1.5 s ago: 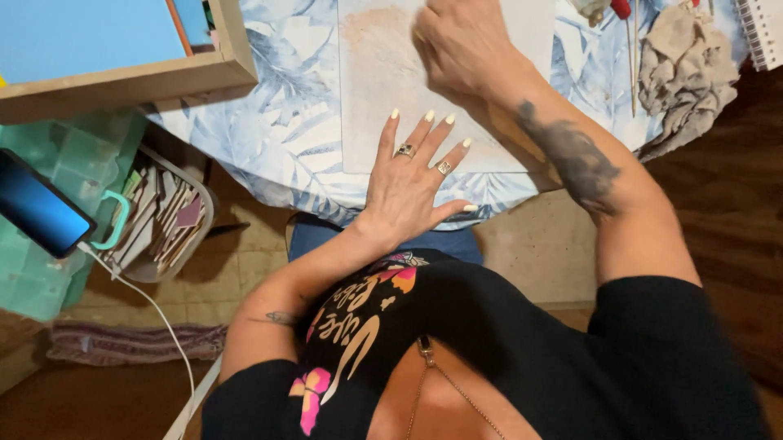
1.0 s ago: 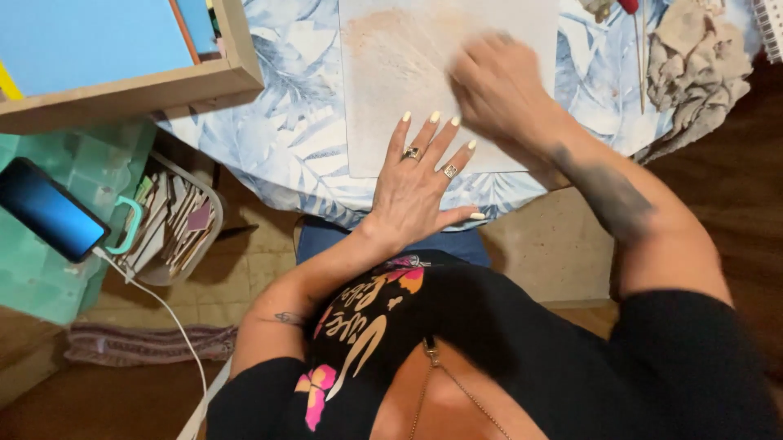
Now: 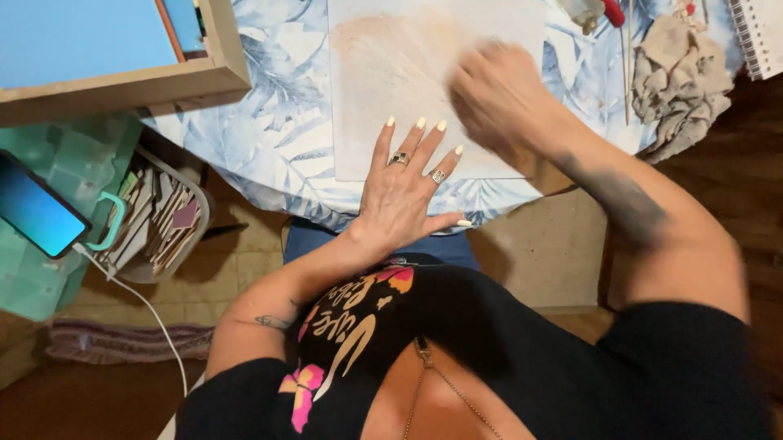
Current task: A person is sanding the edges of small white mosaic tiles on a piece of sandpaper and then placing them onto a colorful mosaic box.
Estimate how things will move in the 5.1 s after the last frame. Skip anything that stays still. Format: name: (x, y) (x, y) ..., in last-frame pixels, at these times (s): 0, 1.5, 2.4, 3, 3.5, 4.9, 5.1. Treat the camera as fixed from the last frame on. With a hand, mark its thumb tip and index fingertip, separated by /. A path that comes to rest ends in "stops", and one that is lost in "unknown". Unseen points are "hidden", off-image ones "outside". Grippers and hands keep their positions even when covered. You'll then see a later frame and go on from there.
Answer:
left hand: (468, 220)/(458, 151) (462, 204)/(462, 151) (462, 164)/(476, 138) (453, 165)/(466, 141) (462, 164)/(466, 148) (467, 217)/(462, 151) (468, 216)/(463, 150)

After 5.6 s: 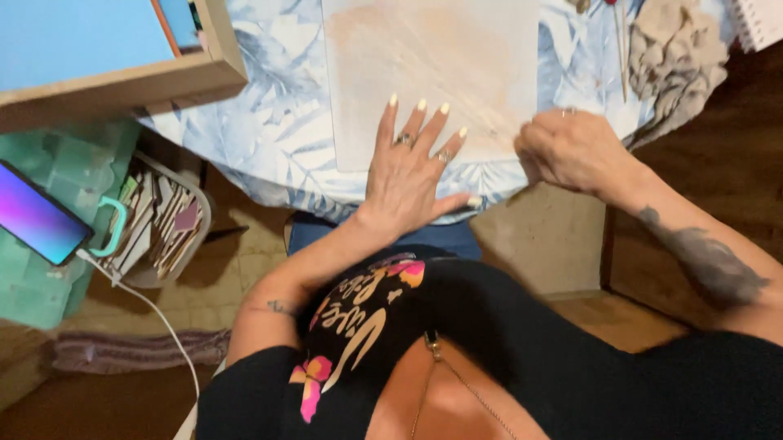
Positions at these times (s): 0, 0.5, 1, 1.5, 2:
left hand: (473, 200)/(463, 135) (452, 151)/(463, 120) (448, 151)/(460, 121) (441, 150)/(448, 120) (438, 148)/(448, 119)
right hand: (523, 152)/(525, 147) (474, 128)/(467, 149) (470, 129)/(464, 151) (463, 129)/(457, 151) (465, 130)/(457, 159)

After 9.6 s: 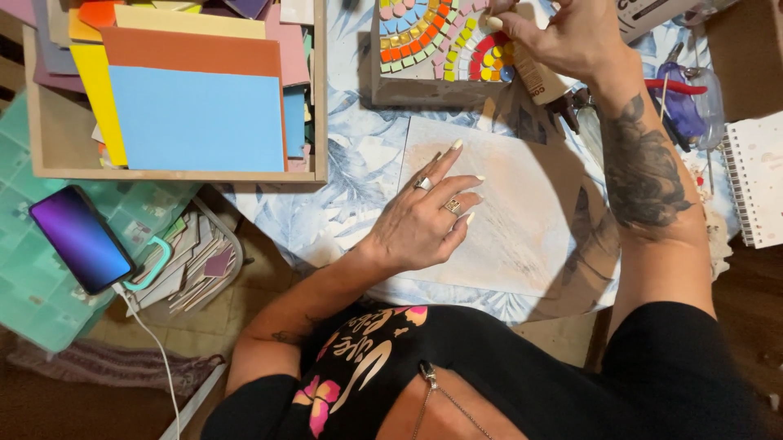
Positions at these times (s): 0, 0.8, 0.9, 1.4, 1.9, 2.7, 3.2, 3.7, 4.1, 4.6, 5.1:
small yellow-green mosaic tile: hidden (493, 230) (496, 239) (504, 255) hidden hidden hidden hidden hidden hidden hidden
left hand: (467, 214)/(476, 198) (481, 237)/(489, 224) (483, 245)/(494, 235) (488, 261)/(504, 252) (487, 318)/(498, 275) (484, 342)/(491, 271) stops

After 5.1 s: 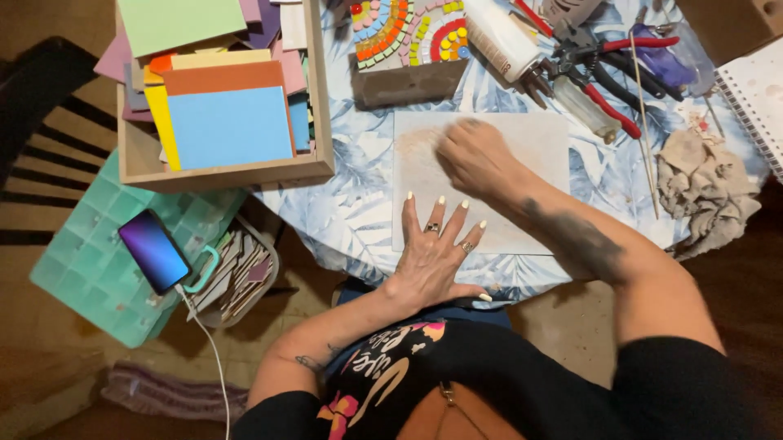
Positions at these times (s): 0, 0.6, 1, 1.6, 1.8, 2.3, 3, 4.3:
small yellow-green mosaic tile: hidden hidden hidden (497, 180) (499, 182) hidden hidden (498, 218)
left hand: (488, 298)/(481, 228) (486, 299)/(482, 226) (487, 299)/(481, 227) (483, 193)/(496, 165) (486, 193)/(501, 167) (487, 272)/(485, 229) (485, 280)/(486, 225) (487, 228)/(499, 208)
right hand: (445, 159)/(455, 162) (476, 178)/(486, 183) (542, 231)/(552, 233) (506, 175)/(494, 193) (507, 176)/(494, 193) (511, 211)/(521, 217) (514, 205)/(527, 216) (507, 209)/(497, 226)

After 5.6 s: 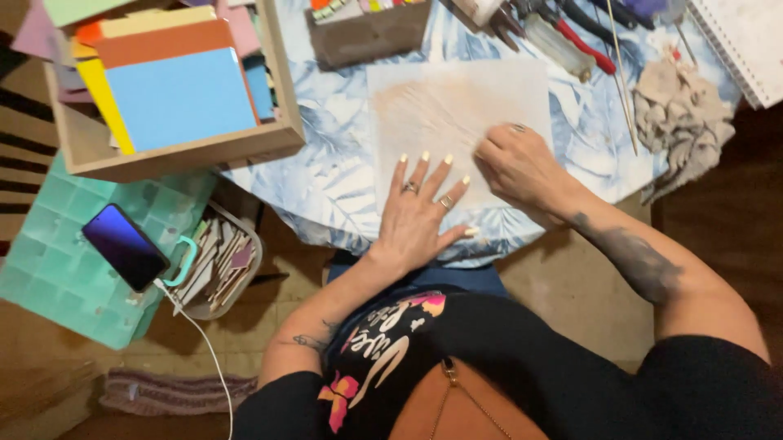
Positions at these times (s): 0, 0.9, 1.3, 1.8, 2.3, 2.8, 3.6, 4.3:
small yellow-green mosaic tile: hidden hidden hidden hidden (487, 133) (476, 131) (466, 146) hidden
left hand: (473, 230)/(466, 182) (474, 243)/(463, 181) (474, 245)/(465, 180) (472, 245)/(462, 181) (466, 164)/(467, 129) (464, 143)/(478, 117) (460, 156)/(460, 138) (472, 233)/(467, 184)
right hand: (475, 155)/(487, 158) (407, 109)/(415, 110) (519, 181)/(526, 184) (454, 141)/(464, 142) (495, 130)/(492, 145) (485, 124)/(474, 140) (471, 135)/(472, 166) (445, 131)/(458, 138)

